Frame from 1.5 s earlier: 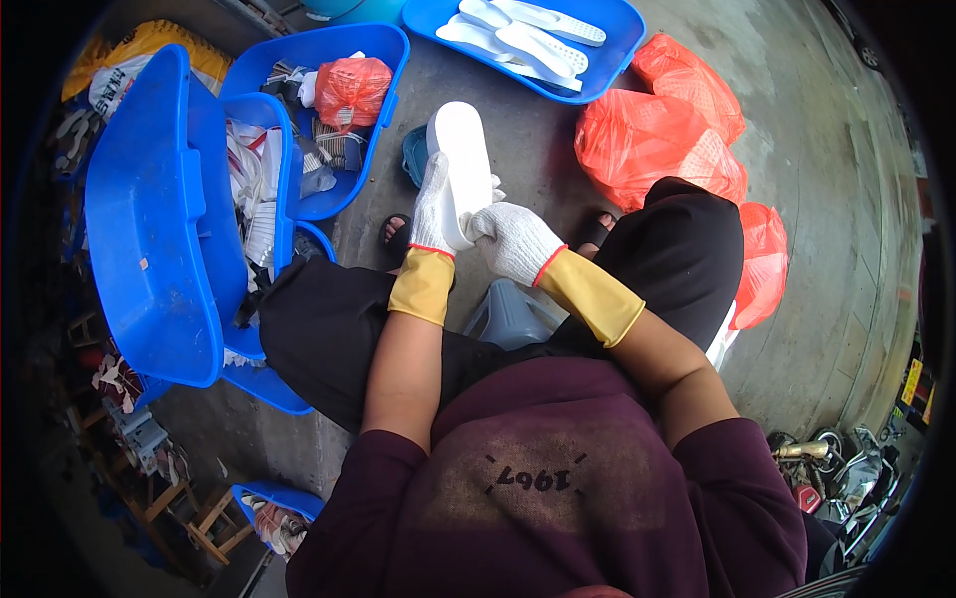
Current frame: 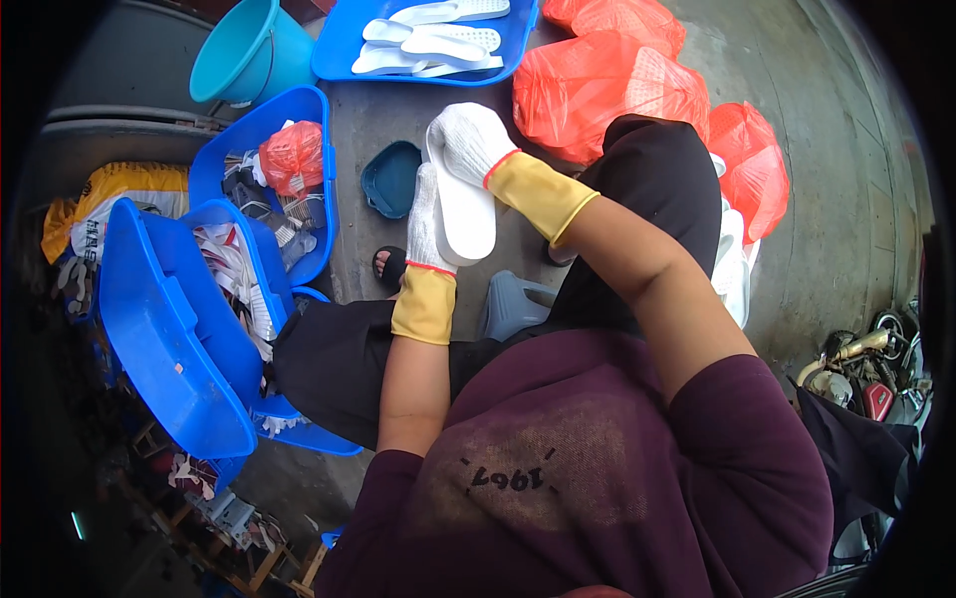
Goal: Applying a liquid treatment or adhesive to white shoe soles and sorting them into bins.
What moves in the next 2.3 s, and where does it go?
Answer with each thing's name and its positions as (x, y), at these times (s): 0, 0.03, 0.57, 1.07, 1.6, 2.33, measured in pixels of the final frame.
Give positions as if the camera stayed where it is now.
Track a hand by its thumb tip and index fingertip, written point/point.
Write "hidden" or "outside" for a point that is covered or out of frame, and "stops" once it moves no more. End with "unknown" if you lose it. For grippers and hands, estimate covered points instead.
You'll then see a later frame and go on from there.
white shoe sole: (463, 194) (462, 196) (389, 82) (430, 30) (430, 30) hidden
white shoe sole: hidden hidden hidden hidden (682, 196) (389, 91)
left hand: (425, 170)/(463, 152) (422, 170)/(456, 148) (367, 59)/(395, 57) (414, 78)/(405, 84) (407, 147)/(407, 138) (378, 101)/(362, 78)
right hand: (448, 139)/(447, 139) (438, 153)/(434, 152) (462, 172)/(449, 164) (657, 228)/(684, 198) (678, 218)/(688, 203) (375, 121)/(394, 91)

